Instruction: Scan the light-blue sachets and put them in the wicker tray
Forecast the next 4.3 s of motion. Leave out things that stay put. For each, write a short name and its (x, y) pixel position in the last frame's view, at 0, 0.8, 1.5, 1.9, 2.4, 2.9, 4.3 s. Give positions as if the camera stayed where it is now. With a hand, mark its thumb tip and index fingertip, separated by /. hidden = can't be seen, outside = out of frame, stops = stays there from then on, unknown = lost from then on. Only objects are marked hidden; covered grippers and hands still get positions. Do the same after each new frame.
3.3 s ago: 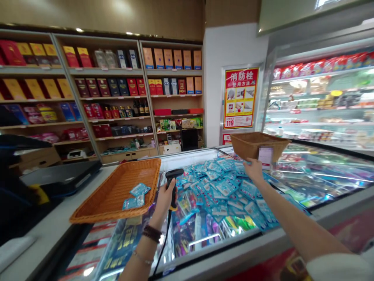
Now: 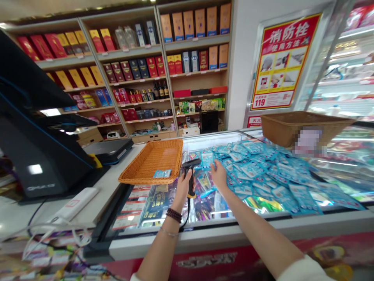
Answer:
black handheld barcode scanner: (190, 171) (163, 171) (136, 171) (137, 176) (181, 168) (190, 173) hidden
light-blue sachet: (162, 174) (162, 174) (162, 174) (164, 166) (202, 161) (204, 163) (207, 163)
right hand: (211, 164)/(210, 160) (274, 155)/(272, 151) (164, 169)/(165, 163) (168, 165)/(167, 163) (206, 161)/(206, 161) (206, 163)/(206, 162) (211, 160)/(209, 159)

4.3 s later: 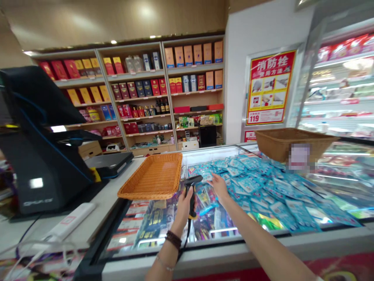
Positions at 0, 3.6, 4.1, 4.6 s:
black handheld barcode scanner: hidden hidden (176, 201) (222, 195)

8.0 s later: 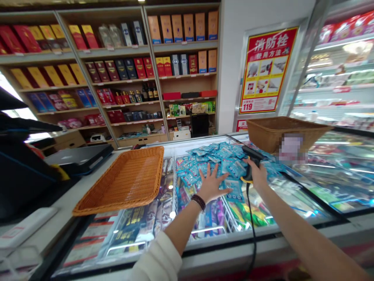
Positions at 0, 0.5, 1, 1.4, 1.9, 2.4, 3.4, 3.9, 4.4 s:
black handheld barcode scanner: hidden (212, 159) (199, 165) (194, 174) (195, 171) (195, 171) (194, 171) (179, 161) (161, 164)
light-blue sachet: hidden hidden (176, 165) (176, 164) (177, 164) (178, 164) (178, 164) (157, 155) (127, 180)
left hand: (232, 192)/(229, 174) (188, 179)/(185, 175) (179, 166)/(174, 167) (177, 167)/(173, 165) (178, 167)/(175, 166) (179, 167)/(175, 165) (179, 167)/(175, 164) (157, 158)/(155, 154) (128, 175)/(124, 170)

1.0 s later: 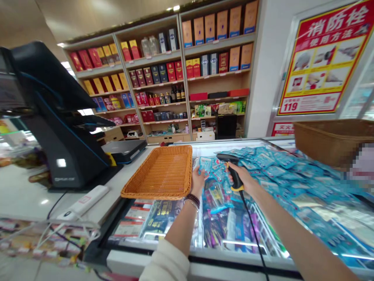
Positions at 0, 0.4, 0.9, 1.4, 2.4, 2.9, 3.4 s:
black handheld barcode scanner: (231, 169) (227, 178) (229, 174) (229, 174) (228, 174) (212, 162) (193, 162)
light-blue sachet: (205, 165) (205, 165) (206, 165) (207, 165) (207, 164) (188, 153) (160, 173)
left hand: (207, 167)/(202, 167) (206, 167)/(201, 165) (207, 168)/(204, 166) (208, 168)/(204, 165) (208, 168)/(204, 164) (188, 155)/(185, 152) (161, 169)/(158, 163)
right hand: (225, 162)/(226, 165) (218, 175)/(221, 177) (220, 171)/(225, 177) (220, 171)/(226, 177) (218, 173)/(226, 179) (203, 158)/(205, 161) (185, 158)/(188, 162)

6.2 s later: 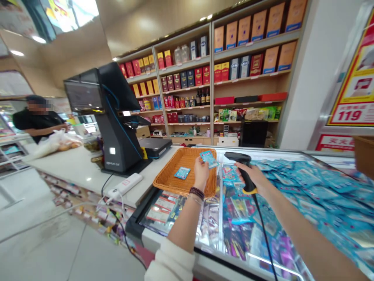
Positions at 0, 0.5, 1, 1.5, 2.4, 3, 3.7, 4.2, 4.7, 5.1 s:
black handheld barcode scanner: (243, 167) (221, 165) (274, 179) (268, 188) (265, 188) (266, 189) (232, 164) (228, 165) (291, 175) (261, 183)
light-blue sachet: (208, 158) (188, 176) stops
light-blue sachet: hidden hidden hidden (240, 176) (235, 174) (236, 174) (198, 157) (191, 165) (183, 172) (183, 172)
left hand: (209, 160)/(206, 156) (187, 166)/(183, 158) (246, 192)/(239, 177) (237, 184)/(233, 179) (236, 178)/(231, 174) (237, 178)/(231, 173) (201, 161)/(199, 159) (196, 168)/(196, 159) (270, 223)/(258, 189) (237, 178)/(231, 173)
right hand: (233, 163)/(237, 167) (214, 160)/(216, 164) (265, 172)/(266, 176) (258, 181)/(258, 184) (255, 184)/(261, 193) (255, 184)/(261, 193) (224, 157)/(226, 162) (220, 159)/(222, 164) (281, 164)/(281, 169) (252, 173)/(252, 179)

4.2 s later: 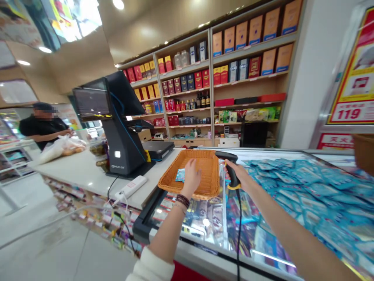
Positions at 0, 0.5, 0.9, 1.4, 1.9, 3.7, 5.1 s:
black handheld barcode scanner: (230, 165) (291, 173) (262, 182) (263, 186) (265, 187) (214, 166) (272, 187)
light-blue sachet: (194, 166) (187, 173) (187, 173) (187, 173) (187, 173) hidden hidden
light-blue sachet: hidden hidden (240, 177) (236, 175) (232, 173) (183, 164) (184, 171)
left hand: (199, 169)/(199, 160) (273, 222)/(260, 188) (239, 178)/(233, 173) unknown
right hand: (222, 159)/(224, 164) (281, 162)/(281, 168) (253, 173)/(254, 178) (253, 182)/(261, 193) (255, 184)/(265, 195) (206, 160)/(209, 165) (264, 178)/(266, 187)

